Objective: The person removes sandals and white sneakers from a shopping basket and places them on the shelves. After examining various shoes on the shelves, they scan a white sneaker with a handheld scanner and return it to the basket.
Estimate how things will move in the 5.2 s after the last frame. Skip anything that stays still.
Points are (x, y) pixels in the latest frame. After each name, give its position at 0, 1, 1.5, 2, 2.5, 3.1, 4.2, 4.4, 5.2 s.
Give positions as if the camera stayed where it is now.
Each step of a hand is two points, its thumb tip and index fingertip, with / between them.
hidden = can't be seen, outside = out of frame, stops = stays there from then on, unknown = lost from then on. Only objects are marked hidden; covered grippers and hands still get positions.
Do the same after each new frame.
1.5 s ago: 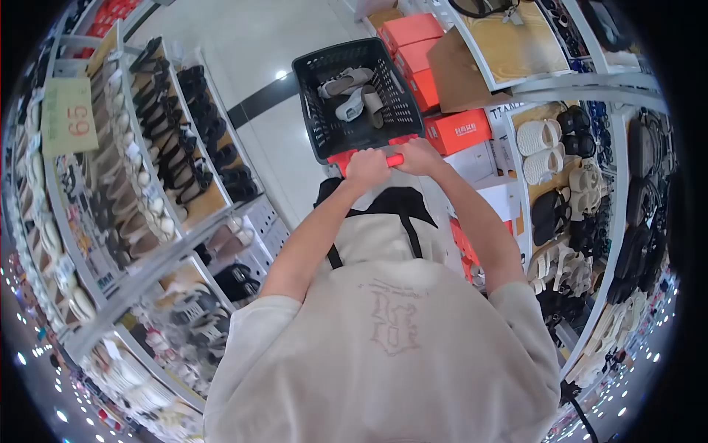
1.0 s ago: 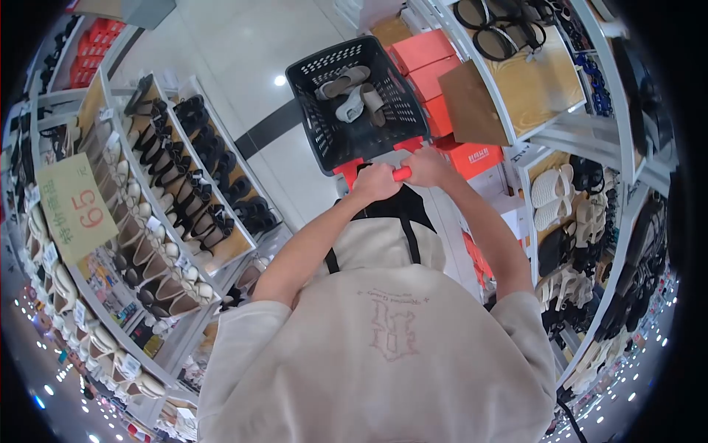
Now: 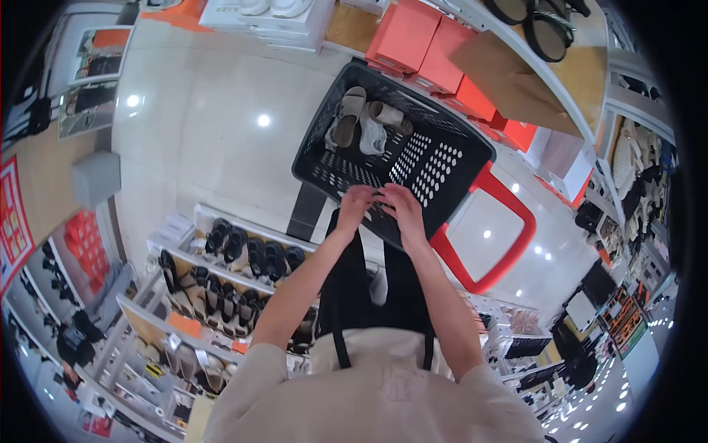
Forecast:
beige slide sandal: (348, 115) (343, 122) (351, 168) (431, 137) (485, 188) (503, 181) (540, 143) (566, 142) (574, 87)
beige slide sandal: (391, 116) (381, 140) (418, 167) (506, 167) (537, 185) (551, 179) (564, 177) (570, 199) (600, 114)
left hand: (366, 193)/(371, 187) (341, 133)/(344, 128) (341, 256)/(366, 208) (541, 333)/(550, 254) (590, 321)/(591, 272) (595, 315)/(600, 257) (600, 223)/(614, 206) (613, 219)/(629, 201) (624, 102)/(635, 100)
right hand: (386, 195)/(383, 189) (391, 144)/(390, 136) (486, 272)/(474, 243) (585, 331)/(597, 305) (615, 307)/(621, 287) (622, 293)/(627, 267) (632, 266)/(630, 233) (634, 244)/(635, 209) (624, 162)/(613, 150)

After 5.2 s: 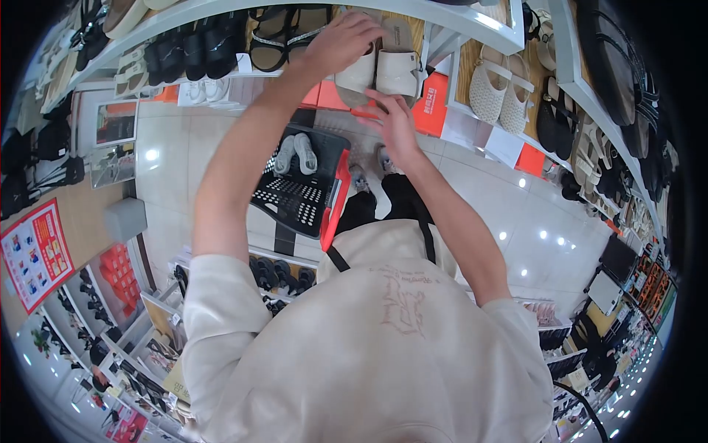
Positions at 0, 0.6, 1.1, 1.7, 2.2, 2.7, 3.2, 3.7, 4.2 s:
beige slide sandal: (356, 66) (358, 57) (359, 39) stops
beige slide sandal: (396, 69) (399, 67) (400, 49) stops
pair of white sneakers: (295, 154) (295, 154) (295, 154) (295, 154) (295, 154) (295, 154) (296, 153) (300, 152) (283, 165)
left hand: (369, 46)/(383, 31) (357, 92)/(351, 91) (356, 68)/(355, 70) (354, 91)/(360, 95) (281, 211)/(293, 212) (285, 193)/(283, 193) (287, 177)/(287, 174) (308, 167)/(306, 168) (281, 175)/(276, 177)
right hand: (381, 96)/(379, 93) (395, 105)/(389, 112) (395, 71)/(390, 86) (400, 83)/(394, 101) (334, 216)/(333, 215) (282, 223)/(283, 219) (294, 209)/(295, 206) (296, 214)/(297, 212) (286, 224)/(288, 223)

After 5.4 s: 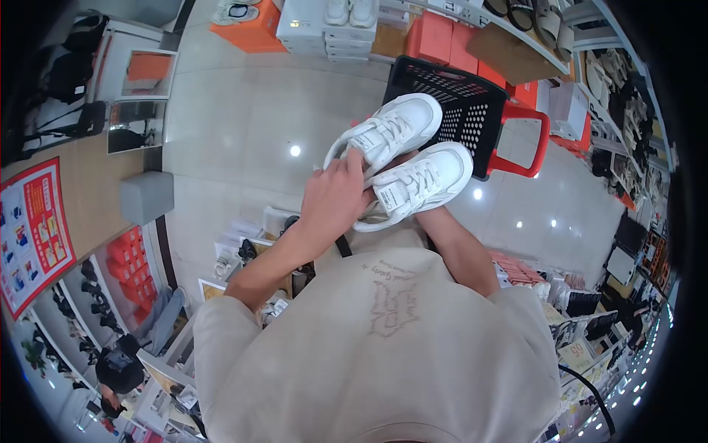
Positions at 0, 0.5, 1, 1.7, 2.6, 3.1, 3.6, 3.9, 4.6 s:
pair of white sneakers: (400, 158) (308, 102) (239, 45) (211, 42) (301, 11) stops
left hand: (367, 193)/(357, 177) (278, 141)/(279, 119) (218, 82)/(222, 70) (203, 49)/(206, 48) (306, 5)/(303, 6) (284, 26)/(276, 31) (285, 25)/(289, 33) (287, 41)/(290, 48) (242, 89)/(243, 97)
right hand: (415, 129)/(375, 120) (380, 65)/(341, 83) (277, 54)/(301, 38) (230, 68)/(268, 63) (297, 35)/(304, 42) (303, 34)/(318, 38) (301, 27)/(313, 31) (303, 43)/(308, 45) (296, 121)/(295, 118)

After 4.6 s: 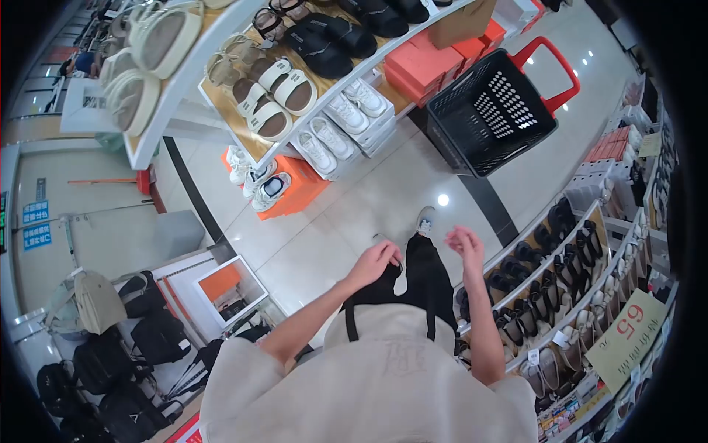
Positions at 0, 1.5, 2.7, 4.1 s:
white double-strap platform sandal: (285, 84) (280, 75) (356, 79) (326, 72)
left hand: (393, 247)/(398, 252) (285, 93)/(299, 89) (371, 151)/(370, 142) (304, 64)/(308, 48)
right hand: (462, 231)/(454, 228) (428, 103)/(420, 108) (370, 68)/(380, 68) (384, 79)/(368, 44)

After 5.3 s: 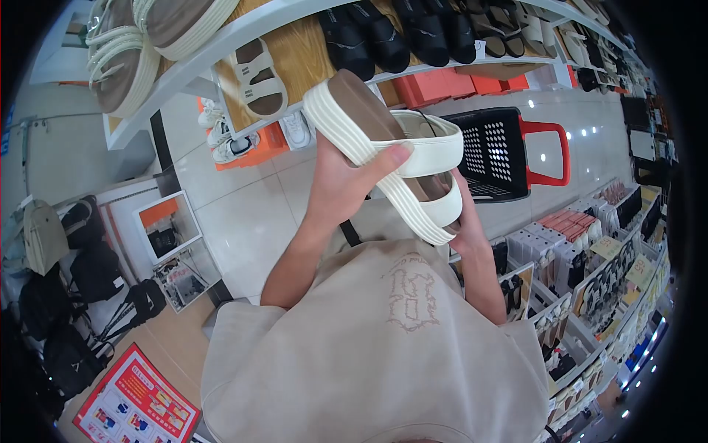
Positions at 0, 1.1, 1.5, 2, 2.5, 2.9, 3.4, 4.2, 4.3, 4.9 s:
white double-strap platform sandal: (385, 155) (388, 168) (393, 176) (375, 177) (374, 170) (373, 168) (372, 166) (374, 160) (374, 161) (360, 174)
left hand: (403, 151)/(374, 107) (366, 165)/(371, 142) (344, 147)/(373, 142) (341, 156)/(359, 148) (359, 158)/(351, 135) (370, 171)/(353, 139) (357, 160)/(350, 133) (331, 146)/(343, 134) (331, 146)/(339, 132) (321, 138)/(353, 126)
right hand: (456, 166)/(426, 163) (429, 226)/(462, 170) (428, 256)/(463, 182) (432, 237)/(448, 177) (433, 206)/(437, 169) (434, 203)/(437, 170) (433, 194)/(433, 165) (425, 208)/(435, 162) (422, 210)/(434, 162) (414, 185)/(418, 145)

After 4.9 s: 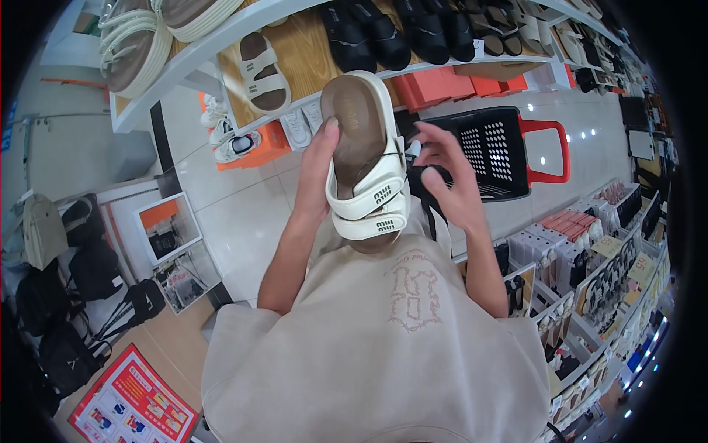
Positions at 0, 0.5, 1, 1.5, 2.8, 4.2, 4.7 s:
white double-strap platform sandal: (365, 161) (360, 163) (357, 164) (360, 162) (327, 109) (300, 62) (300, 63)
left hand: (326, 123)/(357, 115) (347, 129)/(345, 118) (357, 127)/(355, 118) (364, 123)/(364, 118) (295, 94)/(314, 94) (272, 100)/(264, 112) (295, 141)/(295, 145)
right hand: (419, 168)/(422, 131) (410, 187)/(421, 140) (394, 177)/(384, 138) (396, 162)/(380, 146) (359, 156)/(360, 155) (311, 91)/(323, 74) (373, 134)/(365, 128)

